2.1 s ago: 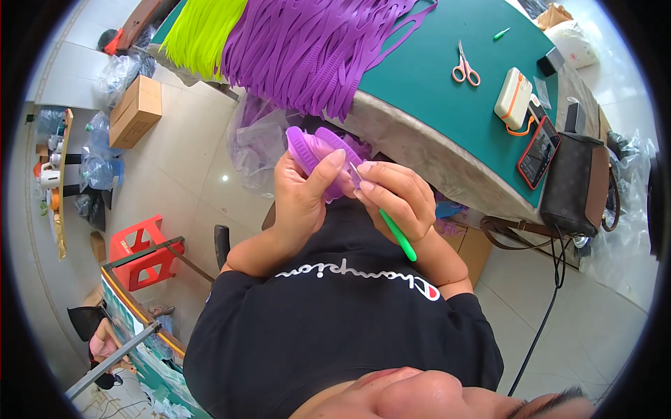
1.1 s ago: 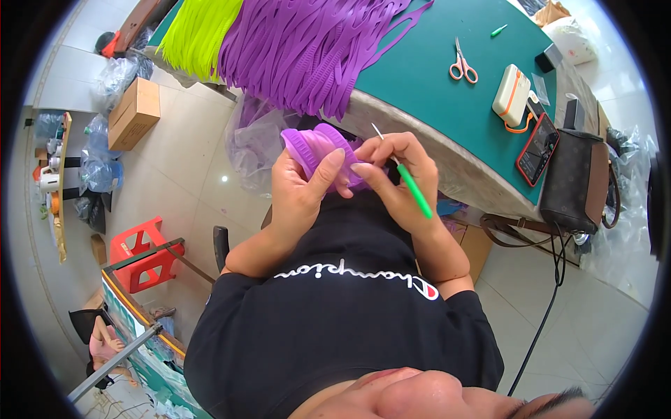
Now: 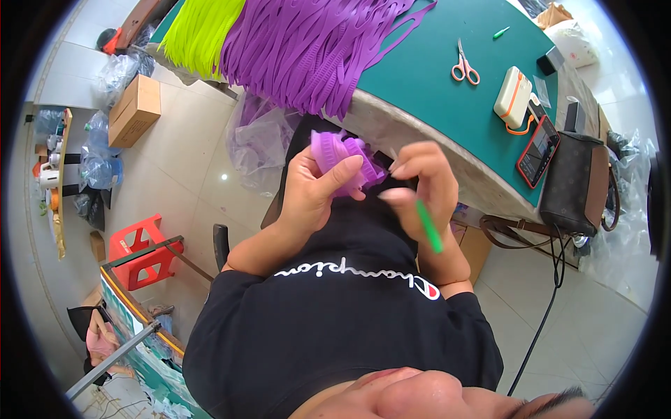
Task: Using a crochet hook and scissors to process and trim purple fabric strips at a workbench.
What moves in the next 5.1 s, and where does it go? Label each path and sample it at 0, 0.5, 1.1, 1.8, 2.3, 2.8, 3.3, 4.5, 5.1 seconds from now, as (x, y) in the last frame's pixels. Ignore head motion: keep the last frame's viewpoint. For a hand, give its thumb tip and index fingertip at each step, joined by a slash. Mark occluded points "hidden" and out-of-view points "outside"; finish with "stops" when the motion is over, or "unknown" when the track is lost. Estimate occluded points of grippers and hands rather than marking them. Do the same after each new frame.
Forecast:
purple molded strap bundle: (344, 161) (332, 155) (331, 158) (336, 153) (339, 152) (332, 138) (328, 138) (334, 144) (337, 145)
green-handled crochet hook: (424, 215) (391, 214) (386, 210) (413, 179) (409, 172) (461, 64) (423, 186) (426, 189) (424, 183)
pink-handled scissors: (463, 65) (463, 65) (463, 65) (463, 65) (463, 65) (463, 63) (401, 189) (391, 195) (388, 188)
left hand: (352, 160)/(355, 152) (346, 151)/(343, 151) (349, 157)/(346, 155) (337, 144)/(340, 146) (340, 146)/(337, 124) (348, 152)/(340, 123) (349, 153)/(348, 138) (352, 166)/(353, 146) (356, 170)/(359, 152)
right hand: (381, 195)/(402, 169) (362, 185)/(367, 177) (363, 181)/(368, 172) (383, 169)/(383, 154) (380, 162)/(376, 155) (462, 69)/(472, 67) (404, 197)/(399, 179) (407, 218)/(396, 202) (401, 211)/(391, 194)

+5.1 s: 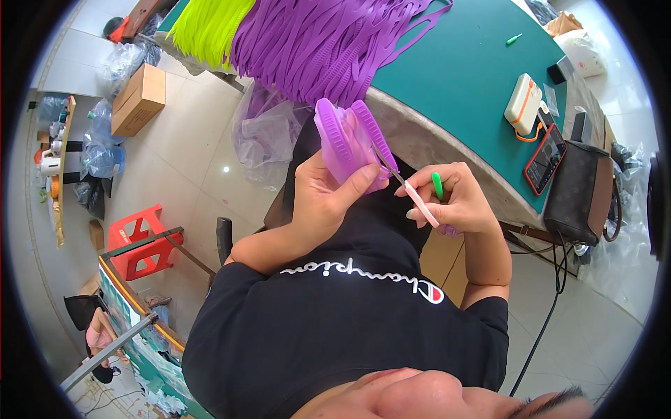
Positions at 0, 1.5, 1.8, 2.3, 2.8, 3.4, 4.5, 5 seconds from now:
purple molded strap bundle: (352, 142) (353, 147) (360, 156) (362, 159) (353, 178) (350, 160) (372, 179) (375, 201)
green-handled crochet hook: (437, 185) (445, 197) (419, 143) (469, 168) (413, 164) (461, 186) (468, 212) (440, 235)
pink-handled scissors: (407, 189) (426, 200) (417, 139) (487, 164) (406, 158) (461, 173) (459, 215) (427, 240)
left hand: (371, 168)/(374, 150) (370, 172)/(374, 156) (371, 164)/(377, 152) (327, 131)/(338, 118) (331, 153)/(344, 161) (328, 127)/(357, 122) (381, 214)/(387, 163) (382, 236)/(388, 197)
right hand: (414, 212)/(404, 194) (426, 216)/(423, 190) (381, 171)/(397, 143) (444, 188)/(453, 151) (379, 184)/(383, 168) (409, 189)/(430, 159) (444, 214)/(456, 201) (431, 256)/(422, 241)

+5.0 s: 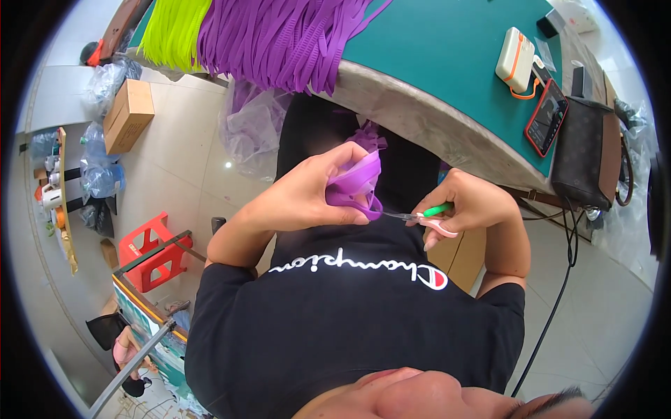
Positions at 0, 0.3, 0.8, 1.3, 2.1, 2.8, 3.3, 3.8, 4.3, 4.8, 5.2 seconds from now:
purple molded strap bundle: (356, 182) (360, 188) (361, 190) (364, 190) (360, 155) (336, 144) (315, 163) (295, 148) (302, 144) (319, 128) (317, 126)
green-handled crochet hook: (436, 211) (434, 213) (431, 216) (431, 217) (445, 157) (560, 192) (610, 213) (486, 103) (465, 68) (400, 139) (405, 138)
pink-handled scissors: (418, 220) (416, 224) (413, 227) (413, 228) (441, 157) (562, 201) (618, 198) (475, 87) (455, 72) stops
left hand: (369, 220)/(371, 177) (366, 233)/(376, 183) (366, 235)/(378, 184) (370, 233)/(376, 186) (372, 162)/(364, 137) (217, 100)/(221, 91) (123, 152)/(121, 136) (123, 169)/(129, 136) (256, 137)/(260, 110) (335, 144)/(320, 106) (332, 142)/(314, 104)
right hand: (428, 235)/(418, 219) (428, 238)/(416, 226) (423, 234)/(415, 229) (427, 237)/(418, 229) (386, 166)/(411, 148) (554, 232)/(552, 208) (616, 236)/(624, 204) (436, 131)/(444, 111) (454, 76)/(466, 69) (390, 129)/(378, 134) (381, 137)/(374, 130)

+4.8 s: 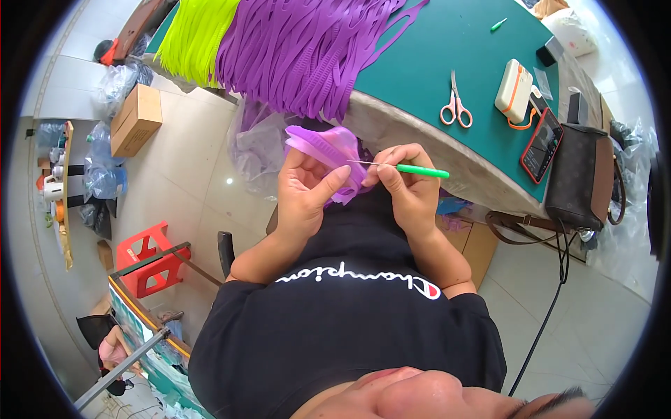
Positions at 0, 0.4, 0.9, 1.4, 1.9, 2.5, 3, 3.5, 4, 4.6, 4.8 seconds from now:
purple molded strap bundle: (331, 155) (330, 153) (352, 159) (351, 153) (309, 160) (313, 137) stops
green-handled crochet hook: (405, 169) (409, 168) (449, 164) (489, 175) (421, 138) (371, 209) (374, 205) (413, 168) (388, 161) (391, 162) (392, 171)
left hand: (346, 170)/(333, 134) (343, 169)/(328, 132) (315, 173)/(320, 151) (217, 217)/(226, 215) (276, 163)/(263, 121) (324, 155)/(296, 106) (321, 156)/(290, 107) (312, 154)/(275, 102) (331, 167)/(277, 99) unknown
right hand: (396, 159)/(385, 164) (387, 166)/(381, 159) (432, 133)/(432, 126) (474, 127)/(483, 111) (387, 129)/(380, 126) (343, 182)/(348, 174) (343, 179)/(347, 171) (372, 160)/(375, 157) (346, 159)/(378, 160) (349, 163)/(381, 162) (350, 172)/(381, 172)

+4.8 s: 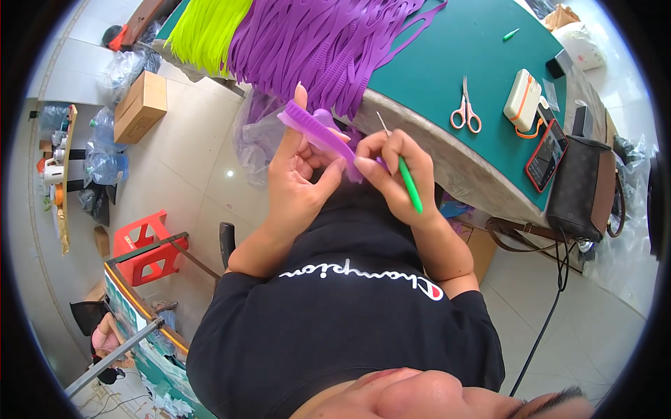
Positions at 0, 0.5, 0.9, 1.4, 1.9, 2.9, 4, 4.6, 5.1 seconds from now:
purple molded strap bundle: (327, 136) (375, 167) (381, 171) (424, 168) (341, 168) (337, 163) (314, 167) (280, 188) (428, 131)
green-handled crochet hook: (404, 170) (510, 227) hidden hidden hidden (619, 134) (641, 189) (400, 183) (587, 214)
left hand: (344, 161)/(299, 93) (269, 119)/(274, 113) (204, 135)/(204, 126) (122, 149)/(121, 142) (103, 161)/(103, 155) (323, 168)/(333, 152) (259, 150)/(256, 150) (156, 154)/(177, 143) outside
right hand: (361, 167)/(393, 169) (490, 237)/(507, 226) (602, 237)/(592, 241) unknown

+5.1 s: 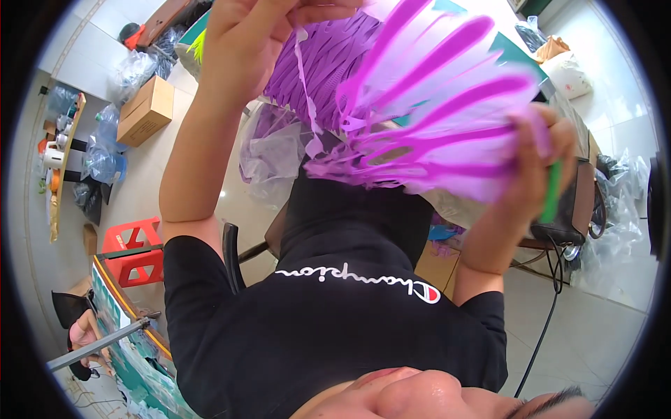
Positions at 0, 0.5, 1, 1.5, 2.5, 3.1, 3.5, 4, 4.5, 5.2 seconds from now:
purple molded strap bundle: (425, 120) (492, 140) (354, 159) (339, 182) (329, 172) (346, 178) (344, 183) (325, 172) (326, 173) (332, 171)
green-handled crochet hook: (553, 183) (569, 156) (434, 161) (417, 175) (398, 190) (442, 181) (438, 128) (372, 216) (371, 218) (390, 175)
left hand: outside (419, 213)/(417, 92) (327, 141)/(369, 137) (343, 168)/(360, 163) (339, 170)/(345, 161) (353, 177)/(352, 171) (353, 179)/(354, 176) (335, 162)/(333, 159) (336, 162)/(332, 160) (344, 169)/(339, 162)
right hand: (507, 118)/(530, 141) (491, 102)/(494, 65) (419, 154)/(423, 157) (379, 169)/(405, 173) (369, 180)/(373, 172) (429, 148)/(431, 141) (420, 126)/(414, 130) (349, 195)/(354, 185) (350, 196)/(352, 186) (363, 173)/(379, 173)

